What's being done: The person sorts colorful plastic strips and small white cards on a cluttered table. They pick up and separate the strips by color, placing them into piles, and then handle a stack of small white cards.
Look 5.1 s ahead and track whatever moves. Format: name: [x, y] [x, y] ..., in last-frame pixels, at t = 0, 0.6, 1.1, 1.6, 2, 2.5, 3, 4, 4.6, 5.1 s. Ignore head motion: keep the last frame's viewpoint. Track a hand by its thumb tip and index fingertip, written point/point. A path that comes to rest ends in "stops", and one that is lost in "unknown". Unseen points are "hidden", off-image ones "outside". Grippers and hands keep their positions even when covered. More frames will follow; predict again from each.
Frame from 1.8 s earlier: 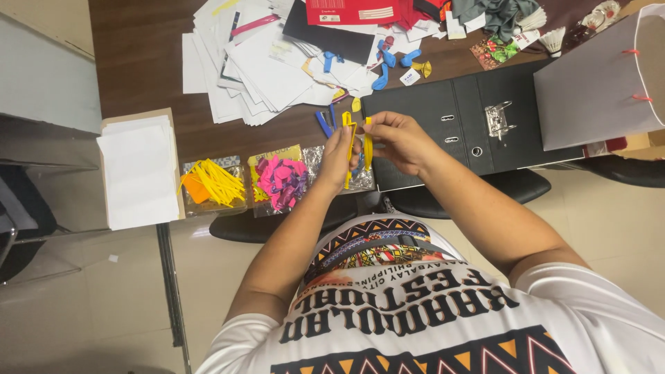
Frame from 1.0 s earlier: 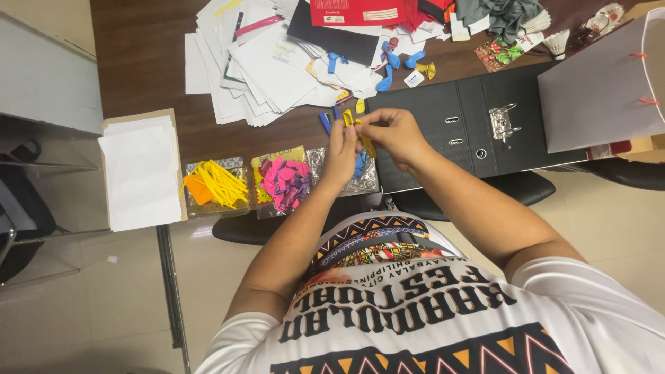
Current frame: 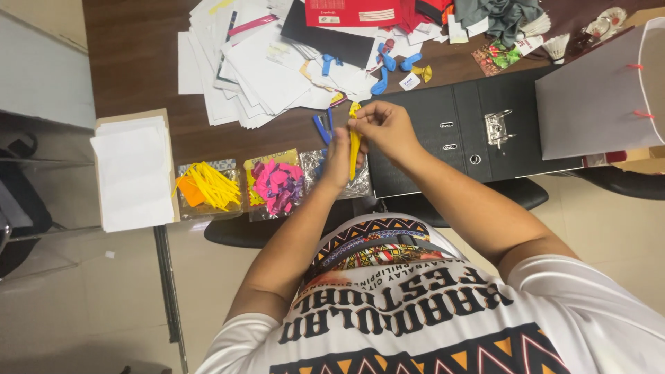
bunch of yellow strips: [354, 140] [329, 115] [313, 113] [324, 119] [328, 157] [270, 209] [217, 200] [215, 155] hidden hidden
left hand: [337, 129]/[361, 134] [327, 118]/[340, 117] [313, 116]/[326, 116] [319, 125]/[333, 127] [327, 172]/[336, 176] [275, 223]/[286, 229] [222, 213]/[237, 213] [213, 191]/[226, 186] [277, 157]/[288, 153] [359, 135]/[365, 133]
right hand: [353, 124]/[355, 121] [401, 112]/[403, 108] [352, 115]/[353, 106] [337, 124]/[333, 123] [323, 143]/[319, 153] [253, 186]/[250, 189] [196, 186]/[197, 188] [216, 125]/[216, 126] [307, 150]/[305, 145] [399, 126]/[397, 120]

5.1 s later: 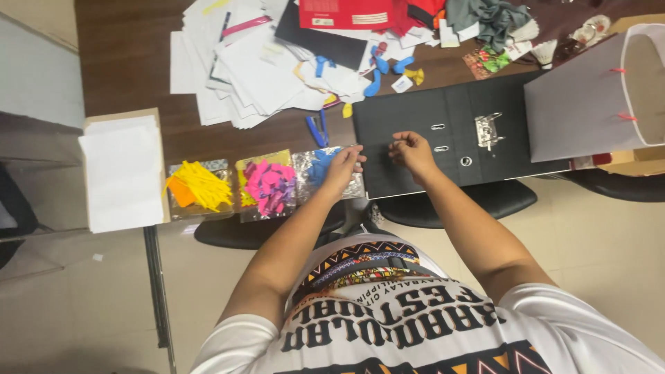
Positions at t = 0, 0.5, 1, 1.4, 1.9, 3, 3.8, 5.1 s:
yellow balloon: [347, 110] [347, 110] [347, 110] [359, 116] [351, 143] [336, 164] [339, 159] [326, 156]
yellow balloon: [330, 100] [330, 100] [330, 100] [330, 100] [330, 100] [330, 100] [360, 109] [331, 168]
left hand: [355, 152]/[361, 149] [376, 142]/[381, 139] [343, 149]/[345, 144] [339, 159]/[341, 153] [338, 148]/[349, 149] [341, 165]/[346, 171] [336, 152]/[346, 155] [318, 153]/[333, 151]
right hand: [395, 142]/[393, 137] [409, 134]/[406, 127] [365, 144]/[354, 131] [363, 142]/[357, 121] [358, 137]/[352, 138] [338, 153]/[336, 151] [367, 128]/[360, 115] [339, 165]/[331, 158]

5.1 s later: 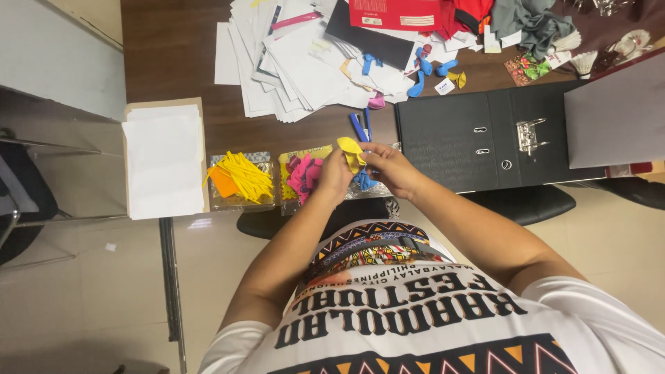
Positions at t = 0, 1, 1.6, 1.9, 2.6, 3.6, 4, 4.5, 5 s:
yellow balloon: [348, 148] [364, 153] [404, 160] [408, 167] [319, 182] [261, 164] [261, 164] hidden hidden
yellow balloon: [354, 160] [383, 162] [449, 170] [449, 172] [297, 211] [208, 216] [223, 198] hidden hidden
left hand: [341, 144]/[356, 143] [369, 152]/[376, 150] [409, 158]/[417, 152] [410, 172]/[409, 158] [313, 195]/[318, 192] [257, 203]/[253, 192] [263, 197]/[260, 188] [268, 204]/[270, 196] [334, 198]/[337, 189]
right hand: [364, 156]/[356, 149] [395, 175]/[392, 166] [442, 176]/[436, 170] [423, 173]/[415, 167] [318, 175]/[314, 177] [258, 200]/[259, 200] [262, 169]/[265, 170] [280, 191]/[279, 186] [387, 187]/[386, 179]

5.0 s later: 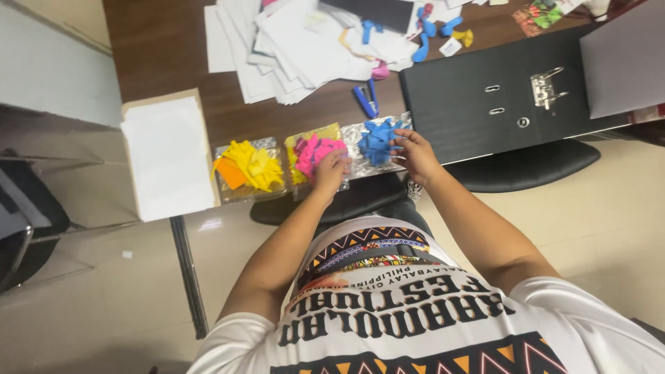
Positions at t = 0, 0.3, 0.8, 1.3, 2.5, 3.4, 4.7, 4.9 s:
small white card with blue print: [450, 47] [450, 47] [450, 47] [450, 47] [448, 72] [460, 143] [478, 81] [474, 71]
square white card: outside outside outside outside outside outside outside [507, 1]
left hand: [345, 160]/[347, 151] [397, 143]/[399, 133] [427, 136]/[428, 127] [416, 112]/[416, 104] [419, 95]/[419, 87] [459, 144]/[460, 144] [483, 78]/[488, 76] [481, 66]/[484, 66]
right hand: [397, 140]/[395, 132] [445, 126]/[441, 120] [475, 117]/[468, 111] [464, 89]/[459, 84] [444, 78]/[453, 61] [476, 133]/[470, 131] [504, 37]/[506, 26] [501, 26]/[501, 6]

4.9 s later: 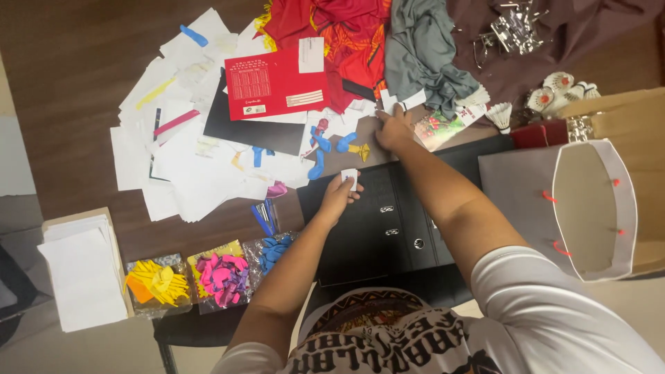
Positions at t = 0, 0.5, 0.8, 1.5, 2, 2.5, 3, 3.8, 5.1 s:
small white card with blue print: [349, 179] [348, 171] [348, 185] [351, 228] [349, 237] hidden hidden hidden hidden
square white card: [389, 102] [390, 116] [378, 168] [373, 249] [372, 254] [348, 261] [340, 238] [319, 174] [329, 216]
left hand: [351, 178]/[358, 174] [351, 175]/[357, 169] [347, 187]/[357, 183] [347, 224]/[358, 221] [352, 237]/[354, 235] [346, 247]/[343, 240] [334, 225]/[343, 220] [315, 175]/[327, 176] [326, 216]/[332, 216]
right hand: [377, 131]/[376, 112] [392, 125]/[395, 119] [389, 170]/[397, 158] [383, 239]/[386, 229] [378, 252]/[380, 241] [353, 258]/[354, 245] [345, 231]/[346, 222] [350, 114]/[350, 109] [373, 197]/[383, 188]

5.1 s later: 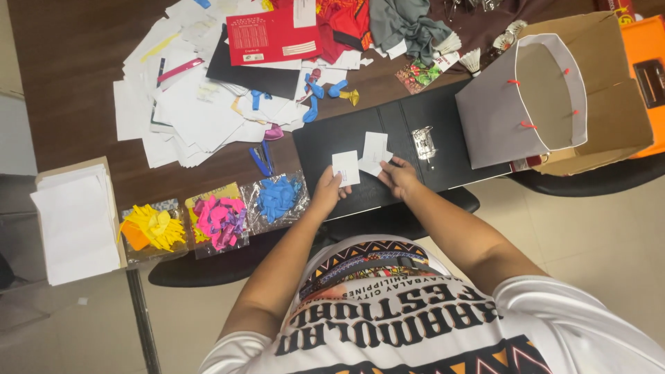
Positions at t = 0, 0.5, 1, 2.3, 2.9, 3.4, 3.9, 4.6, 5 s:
square white card: [346, 168] [338, 166] [340, 161] [342, 168] [339, 165] [336, 160] [335, 161] [337, 171] [335, 168]
plain white card: [380, 158] [372, 163] [376, 150] [348, 161] hidden hidden hidden hidden hidden
white card with black text: [374, 148] [374, 160] [375, 176] hidden [374, 159] [379, 148] [373, 154] [344, 161] [342, 157]
small white paper slip: [369, 166] [365, 184] stops
left hand: [340, 176]/[346, 177] [331, 175]/[339, 173] [330, 171]/[341, 168] [331, 176]/[340, 173] [327, 173]/[335, 171] [322, 167]/[333, 166] [322, 166]/[333, 167] [328, 173]/[333, 179] [325, 173]/[334, 174]
right hand: [383, 163]/[391, 158] [385, 166]/[380, 153] [391, 149]/[391, 139] [368, 152]/[362, 149] [382, 184]/[371, 176] [397, 151]/[399, 140] [395, 144]/[396, 132] [352, 150]/[352, 144] [343, 156]/[346, 142]

